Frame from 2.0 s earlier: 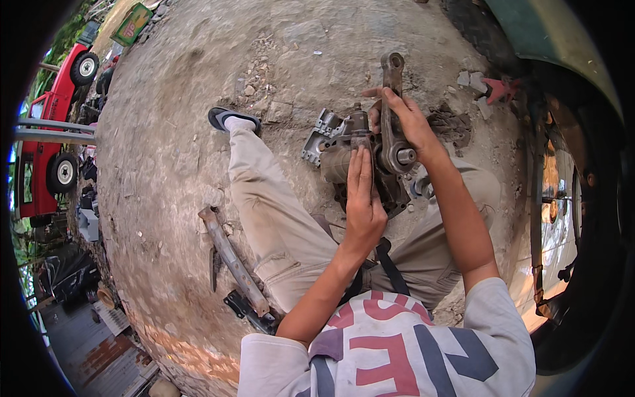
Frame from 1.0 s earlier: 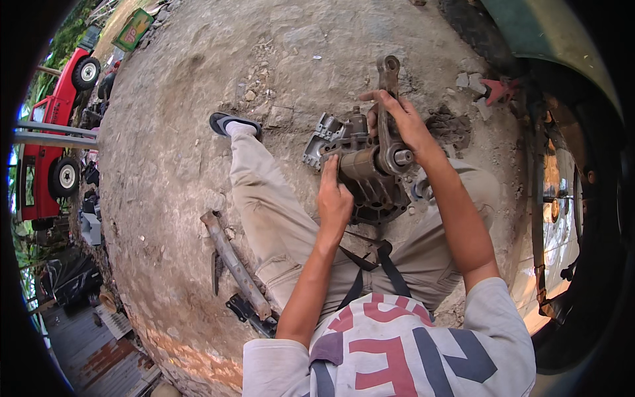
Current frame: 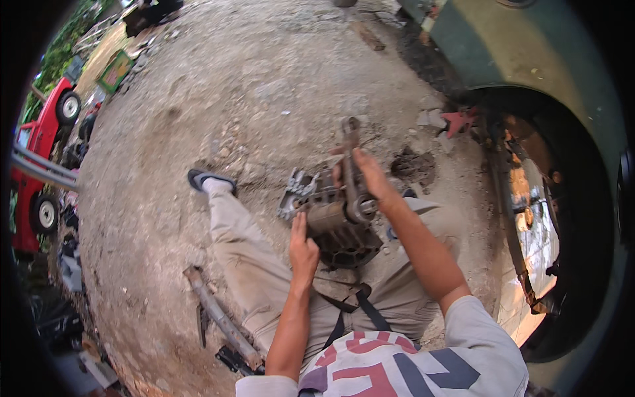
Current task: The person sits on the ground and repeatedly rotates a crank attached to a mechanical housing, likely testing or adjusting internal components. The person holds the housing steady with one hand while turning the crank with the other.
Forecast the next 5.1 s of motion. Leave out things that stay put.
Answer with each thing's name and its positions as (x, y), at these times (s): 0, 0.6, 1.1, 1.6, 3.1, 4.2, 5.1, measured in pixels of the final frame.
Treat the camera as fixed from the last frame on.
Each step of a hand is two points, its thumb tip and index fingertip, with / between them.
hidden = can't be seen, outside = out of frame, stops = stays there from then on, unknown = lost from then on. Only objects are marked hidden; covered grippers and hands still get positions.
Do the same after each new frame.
metal gearbox housing with crank arm: (337, 220) (337, 223) (349, 228) (343, 228) (348, 228) (343, 225) (339, 226)
left hand: (305, 240)/(301, 213) (301, 236)/(302, 209) (318, 234)/(323, 201) (308, 234)/(312, 206) stops
right hand: (353, 146)/(329, 153) (340, 147)/(319, 159) (351, 145)/(322, 161) (345, 148)/(317, 163) (342, 152)/(320, 156) stops

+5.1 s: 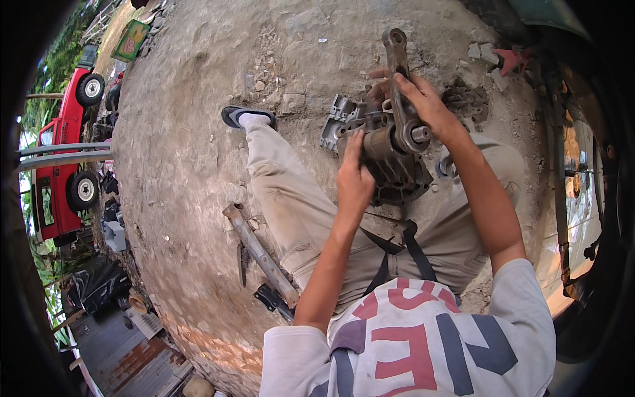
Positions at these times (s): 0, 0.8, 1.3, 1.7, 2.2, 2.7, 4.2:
left hand: (358, 165)/(360, 129) (349, 167)/(351, 134) (363, 165)/(361, 128) (354, 164)/(351, 133) (343, 164)/(337, 137) (328, 159)/(321, 137) (326, 159)/(320, 139)

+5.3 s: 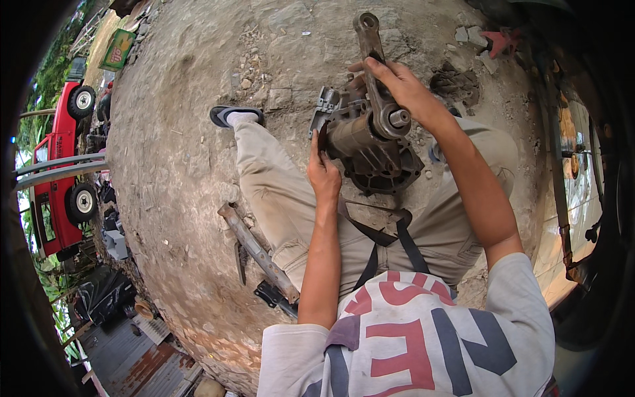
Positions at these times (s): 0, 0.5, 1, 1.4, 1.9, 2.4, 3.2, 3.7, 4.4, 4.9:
small brown piece of sandpaper: (322, 142) (340, 151) hidden hidden hidden hidden hidden hidden hidden hidden
left hand: (322, 152)/(322, 130) (339, 158)/(334, 130) (344, 157)/(341, 121) (343, 153)/(341, 120) (344, 162)/(340, 126) (358, 160)/(351, 123) (345, 155)/(345, 121) (348, 155)/(347, 118) (352, 147)/(355, 112) (356, 148)/(360, 112)
right hand: (365, 60)/(352, 73) (364, 61)/(349, 74) (358, 63)/(346, 75) (356, 65)/(345, 76) (358, 73)/(353, 72) (374, 71)/(363, 63) (368, 73)/(353, 70) stops

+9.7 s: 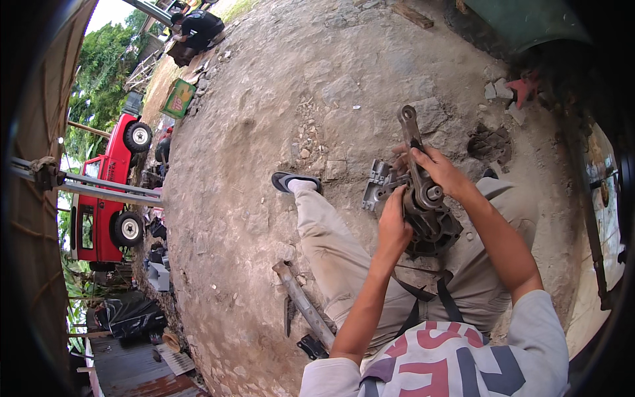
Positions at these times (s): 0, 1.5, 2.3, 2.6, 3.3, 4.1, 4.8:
metal gearbox housing with crank arm: (427, 214) (420, 207) (417, 209) stops
left hand: (403, 216)/(404, 186) (414, 227)/(402, 195) (410, 225)/(403, 191) (394, 223)/(384, 195) (409, 226)/(399, 193) stops
right hand: (412, 149)/(396, 152) (403, 99)/(414, 82) (398, 104)/(403, 96) (394, 104)/(399, 98) (395, 105)/(401, 101) stops

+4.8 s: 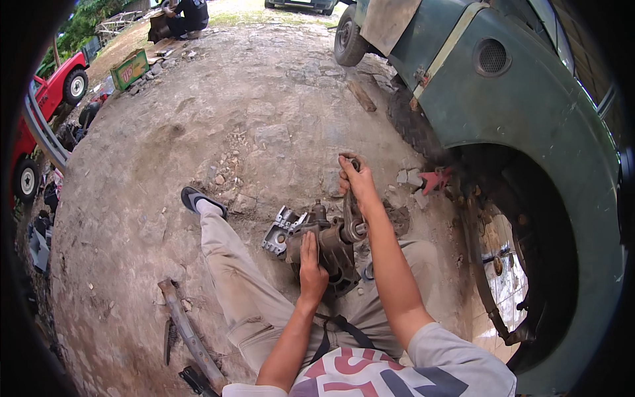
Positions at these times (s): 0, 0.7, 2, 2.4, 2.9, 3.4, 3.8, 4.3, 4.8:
left hand: (313, 266)/(310, 235) (300, 263)/(295, 237) (310, 263)/(305, 233) (327, 258)/(311, 233) (329, 254)/(317, 232) (325, 252)/(312, 235) (339, 253)/(325, 233) stops

